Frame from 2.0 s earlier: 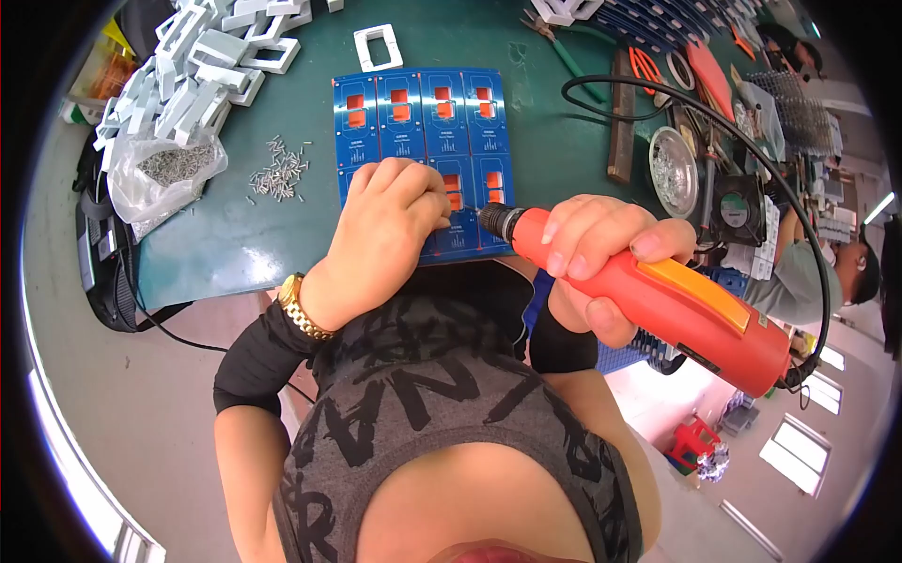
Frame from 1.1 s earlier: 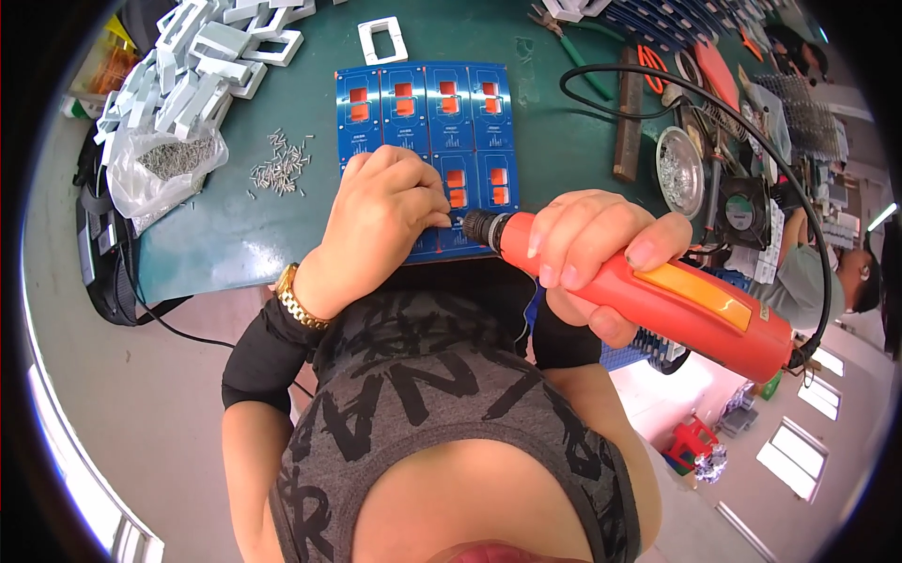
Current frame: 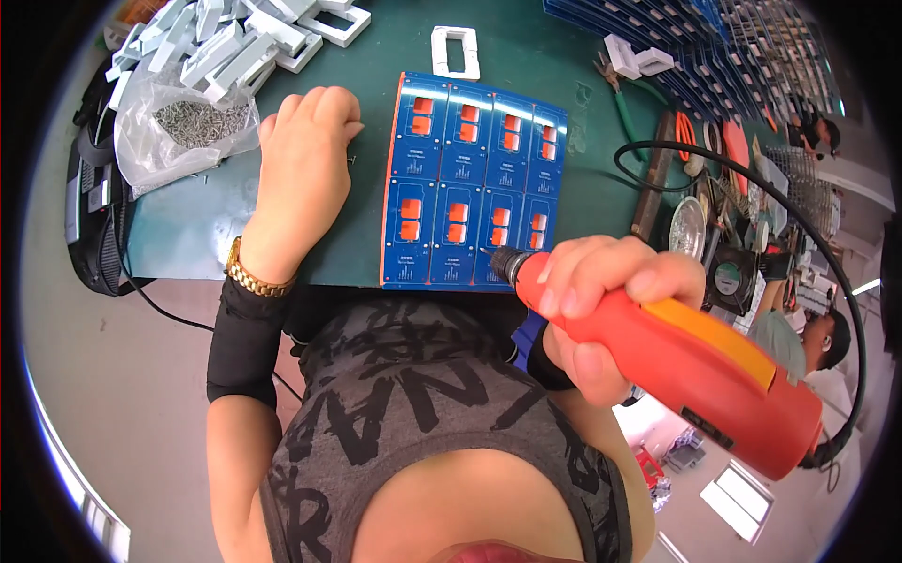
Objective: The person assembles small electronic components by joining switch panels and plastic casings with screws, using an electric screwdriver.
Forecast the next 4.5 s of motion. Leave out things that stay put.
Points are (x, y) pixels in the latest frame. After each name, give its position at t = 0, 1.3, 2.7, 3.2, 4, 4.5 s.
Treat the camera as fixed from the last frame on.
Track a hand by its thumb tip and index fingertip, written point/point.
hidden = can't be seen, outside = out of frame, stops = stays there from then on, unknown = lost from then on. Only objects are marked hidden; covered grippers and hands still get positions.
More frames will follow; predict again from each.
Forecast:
red electric screwdriver: (665, 359) (743, 264) (688, 161) (661, 151) (536, 33) (573, 71)
left hand: (348, 126)/(350, 118) (466, 141)/(472, 134) (440, 135)/(440, 125) (436, 142)/(441, 126) (313, 128)/(313, 106) (325, 150)/(323, 136)
right hand: (569, 368)/(645, 275) (676, 244)/(718, 175) (645, 169)/(666, 106) (594, 166)/(640, 111) (505, 103)/(541, 42) (516, 134)/(539, 64)

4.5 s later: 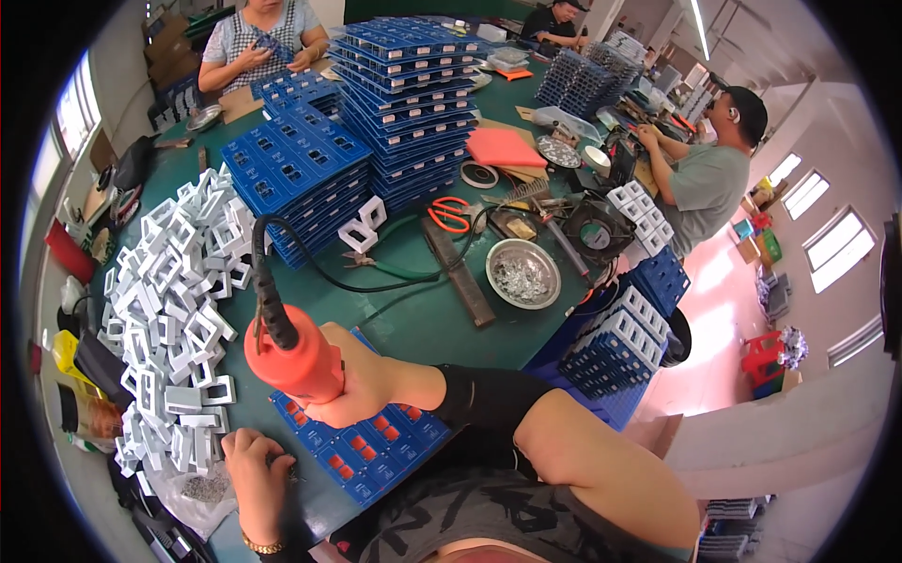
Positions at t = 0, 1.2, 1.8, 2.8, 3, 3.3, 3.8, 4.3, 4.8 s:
red electric screwdriver: (296, 358) (388, 284) (397, 273) (359, 278) (313, 272) (306, 263) (315, 263) (419, 255) (439, 246)
left hand: (281, 459)/(272, 454) (313, 358)/(308, 356) (318, 366)/(315, 363) (315, 374)/(309, 362) (269, 414)/(253, 397) (291, 454)/(280, 452) (262, 435)/(258, 431) (323, 350)/(322, 342) (317, 340)/(319, 333)
right hand: (310, 411)/(280, 381) (345, 325)/(335, 265) (349, 310)/(342, 256) (316, 340)/(299, 289) (293, 348)/(272, 307) (289, 347)/(259, 303) (294, 337)/(264, 289) (377, 289)/(369, 235) (393, 270)/(393, 223)

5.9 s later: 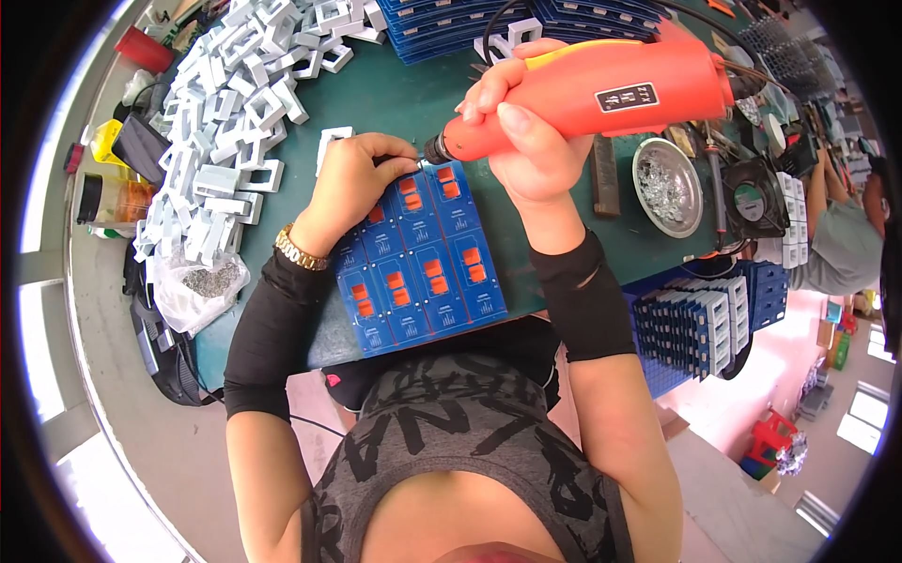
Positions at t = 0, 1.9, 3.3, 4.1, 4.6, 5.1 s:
red electric screwdriver: (589, 96) (588, 52) (469, 42) (443, 41) (590, 41) (580, 37)
left hand: (409, 164)/(409, 157) (414, 144)/(417, 137) (417, 160)/(410, 154) (321, 274)/(315, 264) (427, 161)/(426, 153) (449, 150)/(448, 145)
right hand: (507, 113)/(521, 44) (499, 84)/(505, 15) (408, 99)/(409, 43) (391, 92)/(377, 24) (506, 80)/(506, 9) (513, 40)/outside

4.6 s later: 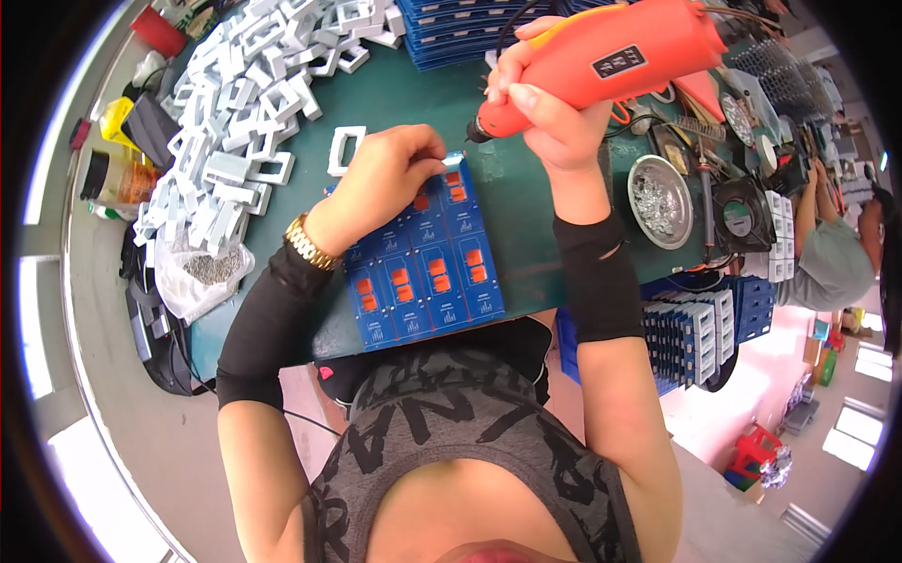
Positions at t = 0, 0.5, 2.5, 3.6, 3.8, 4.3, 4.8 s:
red electric screwdriver: (599, 63) (590, 59) (499, 42) (632, 116) (635, 119) (638, 121) (618, 121)
left hand: (435, 165)/(434, 157) (455, 156)/(455, 151) (291, 249)/(288, 239) (470, 196)/(468, 192) (471, 195)/(468, 190) (468, 202)/(467, 192) (464, 201)/(461, 193)
right hand: (521, 94)/(525, 29) (531, 58)/(568, 7) (437, 86)/(450, 17) (566, 135)/(570, 64) (562, 133)/(567, 64) (581, 138)/(578, 64) (504, 172)/(520, 95)

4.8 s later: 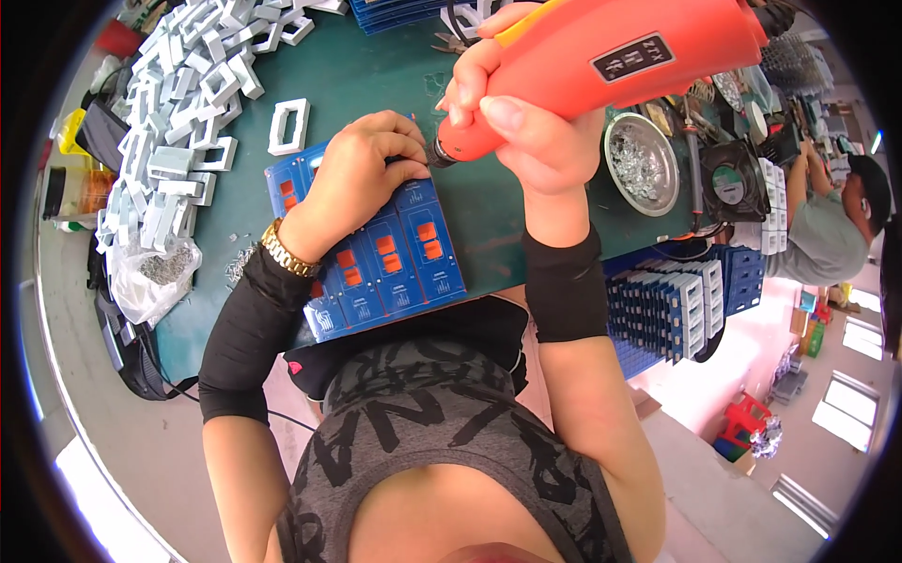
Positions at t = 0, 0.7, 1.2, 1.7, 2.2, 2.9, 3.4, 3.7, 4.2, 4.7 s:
red electric screwdriver: (599, 68) (602, 70) (522, 41) (573, 95) (595, 77) (608, 83) (588, 84) (535, 75) (447, 30) (545, 48)
left hand: (423, 170)/(420, 161) (414, 174)/(417, 156) (255, 236)/(247, 217) (262, 237)/(255, 229) (325, 185)/(321, 180) (395, 176)/(396, 170) (395, 175)/(392, 171) (385, 182)/(381, 169) (250, 212)/(239, 211) (267, 183)/(262, 180)
right hand: (458, 131)/(474, 39) (478, 120)/(485, 29) (449, 121)/(440, 25) (555, 150)/(518, 30) (558, 110)/(542, 2) (512, 122)/(510, 17) (488, 136)/(481, 28) (448, 124)/(458, 22) (376, 128)/(376, 27) (480, 119)/(450, 9)

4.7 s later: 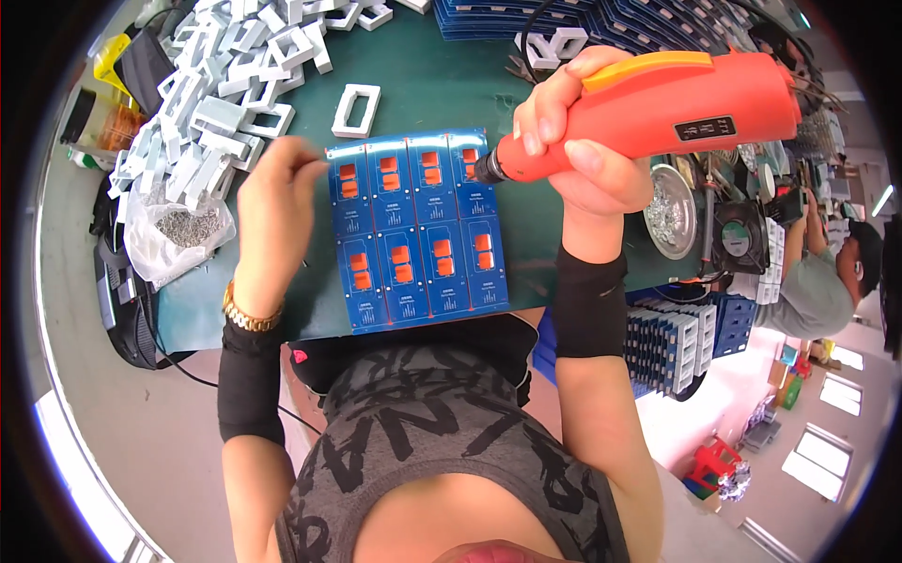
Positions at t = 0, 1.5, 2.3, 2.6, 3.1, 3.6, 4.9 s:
red electric screwdriver: (648, 113) (659, 128) (639, 143) (623, 132) (613, 100) (593, 93) (664, 266)
left hand: (319, 164)/(315, 160) (445, 191)/(444, 181) (446, 193)/(447, 183) (447, 191)/(447, 181) (337, 183)/(331, 171) (269, 197)/(266, 192) (447, 230)/(450, 217)
right hand: (583, 155)/(578, 53) (572, 163)/(569, 68) (550, 173)/(565, 80) (509, 160)/(537, 71) (509, 123)/(536, 52) (469, 154)/(488, 64) (583, 280)/(633, 193)

